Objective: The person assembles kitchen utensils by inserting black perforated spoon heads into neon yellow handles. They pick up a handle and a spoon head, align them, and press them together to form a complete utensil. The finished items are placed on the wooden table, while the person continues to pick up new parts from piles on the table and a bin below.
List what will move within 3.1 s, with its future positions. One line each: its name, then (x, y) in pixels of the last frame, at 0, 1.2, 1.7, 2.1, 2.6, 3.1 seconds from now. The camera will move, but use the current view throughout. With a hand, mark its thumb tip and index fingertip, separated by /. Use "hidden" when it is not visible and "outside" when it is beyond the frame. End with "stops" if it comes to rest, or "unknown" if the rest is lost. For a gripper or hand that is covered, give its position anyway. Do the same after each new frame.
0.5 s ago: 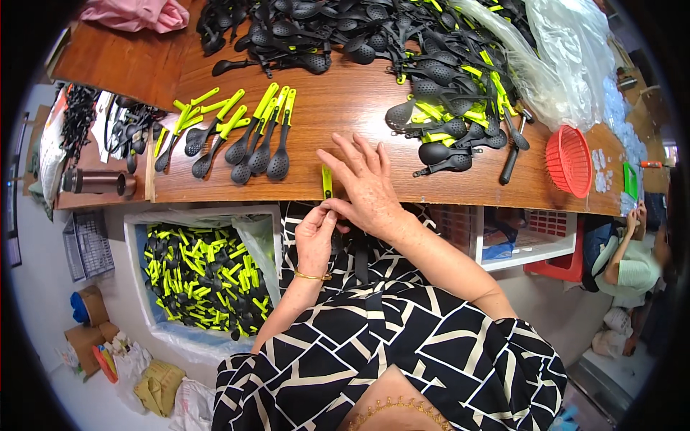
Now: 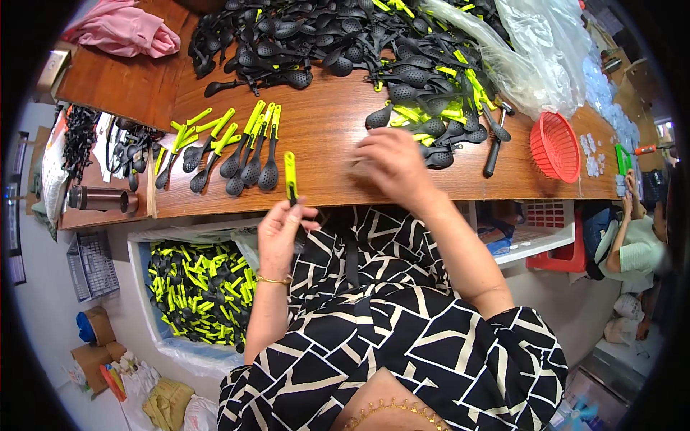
black spoon with neon yellow handle: (292, 194) (279, 105) stops
black perforated spoon head: (381, 116) (359, 115) (360, 159) (358, 176) (353, 181) (351, 227)
neon yellow handle: hidden (404, 148) (397, 146) (382, 164) (375, 171) (354, 202)
left hand: (299, 208)/(304, 200) (362, 121)/(355, 114) (358, 169)/(362, 156) (361, 179)/(363, 163) (356, 186)/(359, 172) (343, 226)/(350, 223)
right hand: (363, 168)/(360, 154) (412, 155)/(406, 146) (405, 149)/(401, 140) (392, 163)/(389, 154) (387, 168)/(384, 159) (364, 211)/(352, 209)

